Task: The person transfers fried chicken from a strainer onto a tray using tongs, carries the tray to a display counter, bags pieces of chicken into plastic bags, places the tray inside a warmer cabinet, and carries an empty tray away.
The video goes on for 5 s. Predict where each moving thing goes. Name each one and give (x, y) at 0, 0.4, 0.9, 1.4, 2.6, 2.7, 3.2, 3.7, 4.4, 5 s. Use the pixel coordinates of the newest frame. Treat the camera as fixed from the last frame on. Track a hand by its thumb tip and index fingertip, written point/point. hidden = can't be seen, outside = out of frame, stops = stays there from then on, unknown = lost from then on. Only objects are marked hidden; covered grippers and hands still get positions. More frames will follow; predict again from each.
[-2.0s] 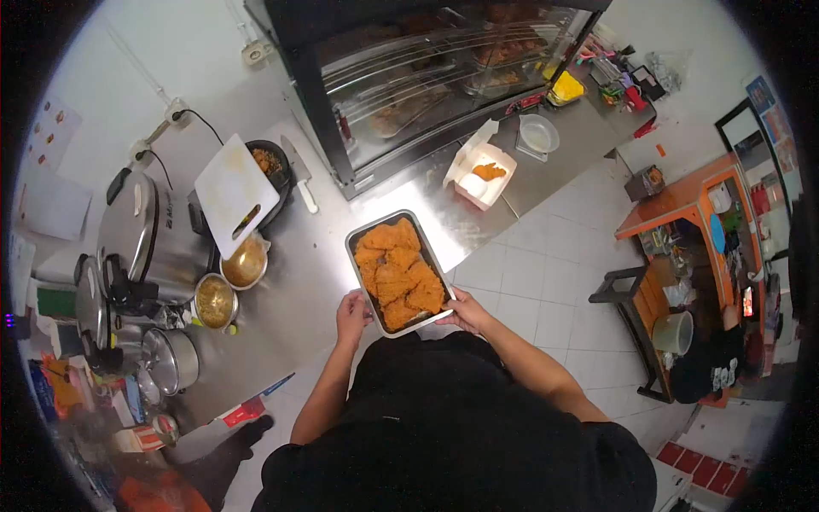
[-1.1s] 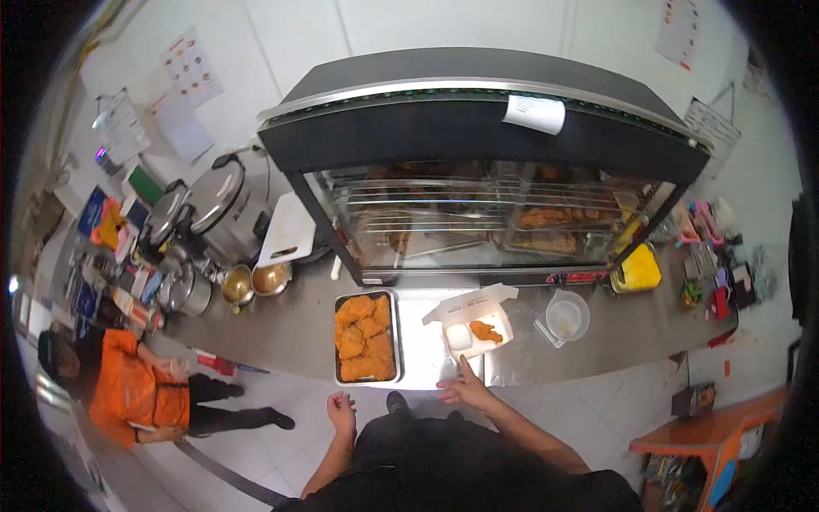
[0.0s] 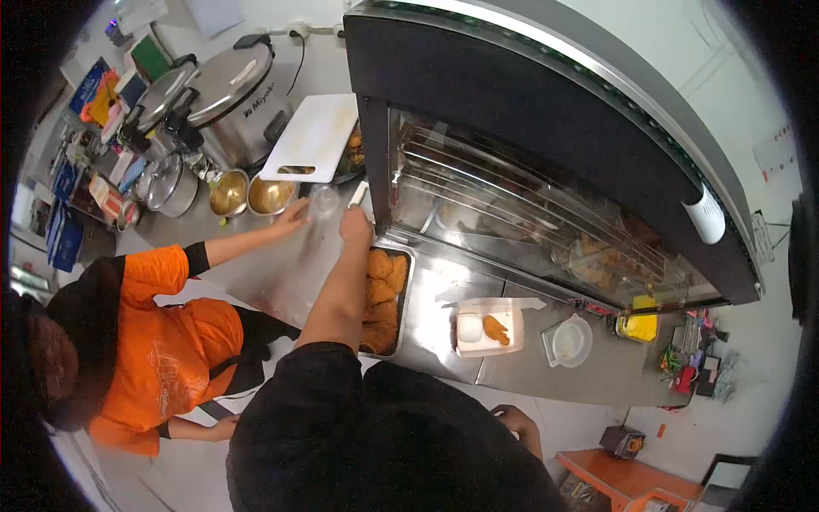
white-handled kitchen knife: (360, 193) (359, 199) (327, 257) (376, 281) (331, 274) (285, 285) (294, 269) (318, 248) (304, 260) (304, 260)
sliding glass door with red handle: (467, 198) (467, 198) (467, 198) (467, 198) (467, 198) (467, 198) (467, 198) (495, 214) (615, 268) (619, 272)
left hand: (362, 217)/(355, 211) (357, 214)/(351, 210) (281, 241)/(274, 241) (363, 300)/(382, 268) (302, 262)/(307, 264) (287, 258)/(301, 278) (285, 282)/(286, 281) (287, 277)/(286, 265) (438, 231)/(428, 226) (419, 241)/(416, 242)
right hand: (490, 421)/(491, 415) (504, 429)/(500, 422) (503, 395)/(504, 389) (390, 300)/(401, 286) (327, 288)/(340, 277) (292, 292)/(293, 280) (388, 211)/(407, 214) (432, 216)/(437, 223) (579, 272)/(576, 284) (524, 294)/(527, 297)

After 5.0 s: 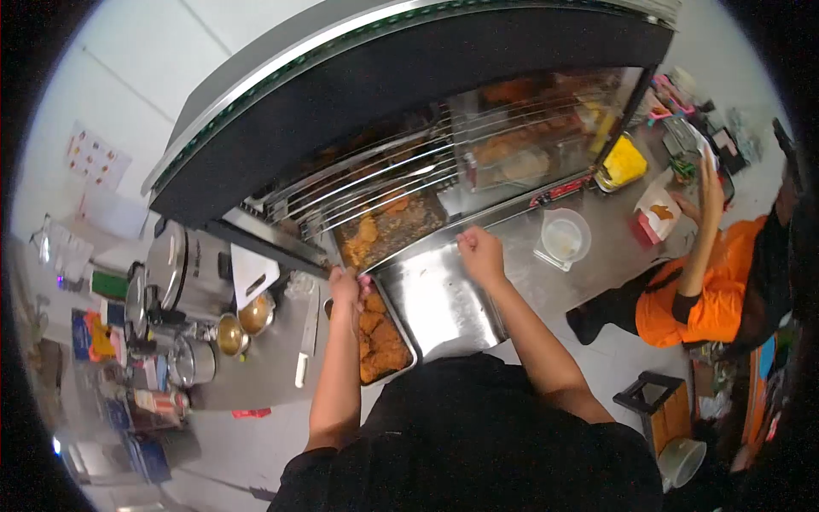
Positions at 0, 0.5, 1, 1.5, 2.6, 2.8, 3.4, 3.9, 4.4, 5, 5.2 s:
large steel tray: (390, 228) (391, 265) (416, 302) (469, 353) (472, 307) stops
fried chicken drumstick: hidden (381, 285) (404, 332) (451, 371) (460, 335) stops
pair of fried chicken pieces: hidden (371, 218) (404, 252) (472, 304) (469, 266) stops
left hand: (351, 267)/(349, 270) (368, 334)/(366, 344) (387, 384)/(376, 396) (419, 416)/(406, 425) (307, 304)/(305, 298) (293, 295)/(294, 291) (382, 380)/(385, 374) (433, 359)/(434, 355) (456, 355)/(454, 353) (449, 359)/(448, 353) (450, 370)/(448, 361)
right hand: (459, 238)/(466, 238) (456, 275)/(469, 278) (484, 351)/(496, 349) (515, 412)/(531, 416) (566, 339)/(565, 340) (535, 344)/(534, 346) (388, 339)/(384, 333) (460, 326)/(451, 322) (466, 335)/(461, 330) (438, 364)/(435, 351) (488, 323)/(469, 319)

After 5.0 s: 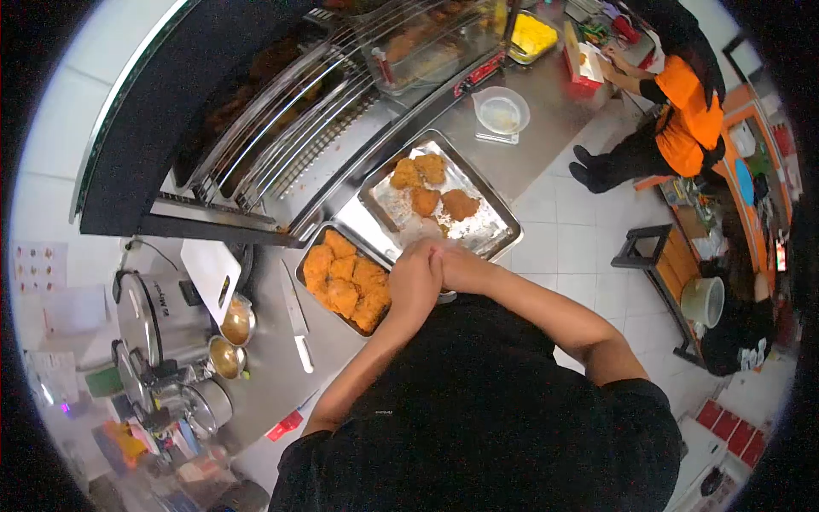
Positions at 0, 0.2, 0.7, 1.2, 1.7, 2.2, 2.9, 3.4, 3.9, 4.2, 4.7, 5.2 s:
left hand: (437, 253)/(433, 248) (443, 259)/(436, 250) (462, 268)/(460, 267) (586, 330)/(585, 320) (658, 328)/(659, 322) (686, 337)/(684, 334) (680, 216)/(683, 212) (711, 155)/(710, 156) (689, 72)/(686, 67) (670, 42)/(669, 39) (666, 33)/(664, 33) (662, 28)/(661, 21)
right hand: (429, 269)/(420, 257) (459, 204)/(439, 209) (456, 277)/(452, 270) (607, 286)/(589, 269) (678, 303)/(659, 286) (715, 277)/(693, 249) (707, 276)/(701, 276) (736, 234)/(733, 234) (722, 239)/(719, 239) (725, 226)/(722, 229) (724, 222)/(722, 227) (726, 225)/(722, 221)

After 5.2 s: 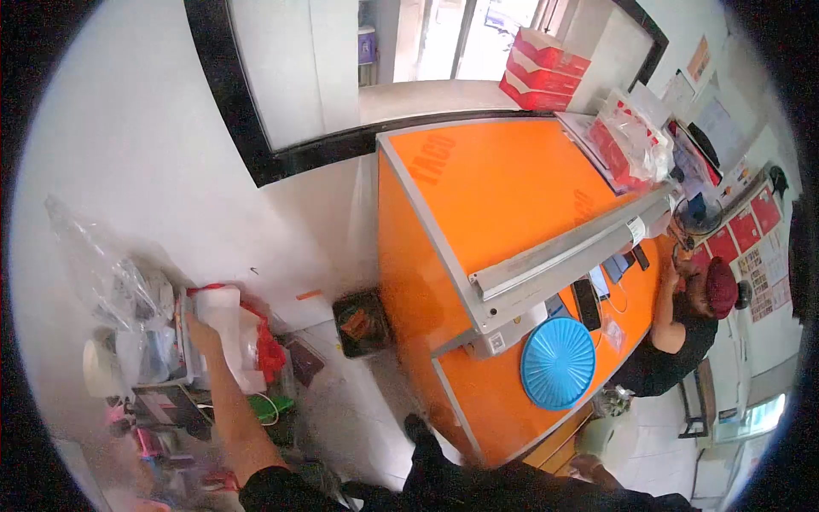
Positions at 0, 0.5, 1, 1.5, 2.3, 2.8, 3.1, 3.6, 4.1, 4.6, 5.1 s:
clear plastic bag: (218, 326) (226, 326) (214, 337) (317, 356) outside outside hidden hidden hidden hidden hidden
left hand: (202, 324)/(188, 312) (220, 328)/(217, 331) (185, 314)/(188, 319) (335, 416)/(341, 399) outside unknown
right hand: (579, 455)/(569, 460) (559, 438)/(553, 442) (553, 430)/(551, 430) (559, 441)/(555, 427) outside unknown

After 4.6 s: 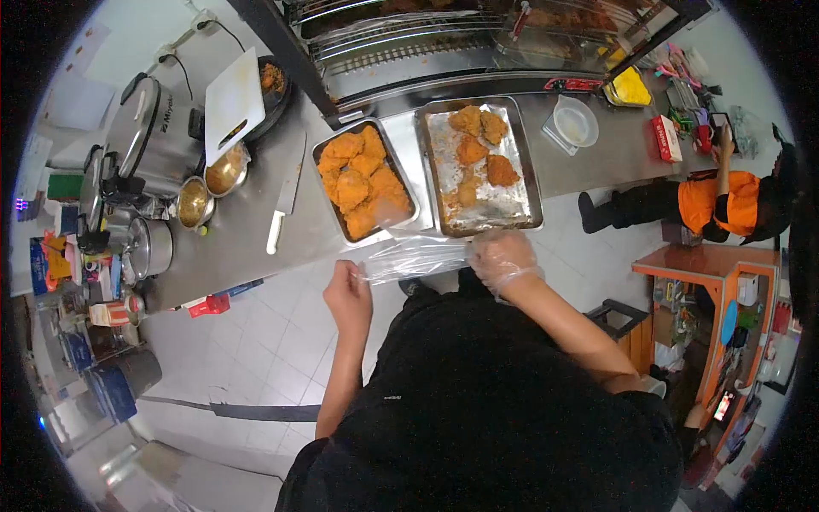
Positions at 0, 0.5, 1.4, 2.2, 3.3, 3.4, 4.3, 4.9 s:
sliding glass door with red handle: (573, 32) (573, 32) (573, 32) (578, 24) (500, 18) (494, 18) (536, 8) (536, 8)
sliding glass door with red handle: (584, 32) (584, 32) (584, 32) (584, 32) (600, 31) (597, 27) (527, 21) (531, 15)
clear plastic bag: (416, 253) (458, 259) (434, 259) (530, 150) (442, 98) (431, 102) (520, 153) (530, 176)
fried chicken drumstick: (467, 189) (467, 189) (474, 192) (616, 165) (634, 63) (631, 59) (571, 56) hidden
left hand: (359, 268)/(355, 277) (442, 271)/(446, 231) (424, 249)/(413, 235) (531, 113)/(538, 64) (426, 71)/(418, 34) (414, 74)/(402, 39) (492, 135)/(483, 116) (502, 163)/(493, 145)
right hand: (477, 252)/(483, 249) (472, 241)/(472, 237) (475, 184)/(472, 186) (626, 169)/(619, 159) (642, 70)/(642, 52) (638, 67)/(639, 49) (587, 70)/(575, 42) outside

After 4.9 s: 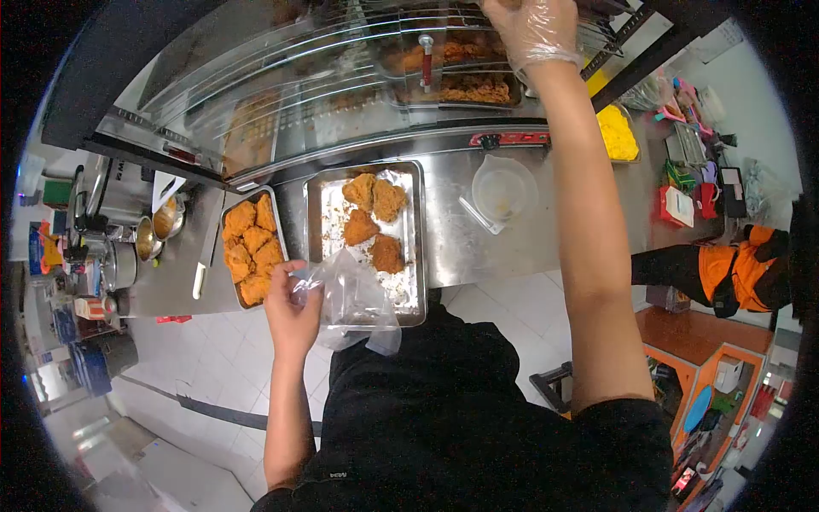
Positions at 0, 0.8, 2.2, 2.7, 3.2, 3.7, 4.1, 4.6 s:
sliding glass door with red handle: (269, 102) (269, 102) (433, 69) (467, 63) stops
sliding glass door with red handle: (339, 83) (339, 83) (488, 64) stops
clear plastic bag: (352, 301) (296, 275) (280, 218) (252, 307) (293, 278) (288, 268) (311, 229) (339, 246)
pair of fried chicken pieces: (375, 196) (375, 196) (375, 196) (360, 189) (361, 214) (388, 288) (368, 237) (347, 229)
left hand: (316, 285)/(303, 266) (252, 246)/(225, 223) (237, 207)/(221, 175) (229, 321)/(225, 290) (281, 292)/(257, 242) (327, 303)/(334, 255) (356, 311)/(372, 279) (307, 301)/(303, 257)
right hand: outside (482, 16)/outside (399, 232)/(399, 208) (361, 213)/(335, 191) (350, 219)/(327, 196) (373, 266)/(359, 275) (378, 230)/(347, 217) (340, 230)/(354, 201)

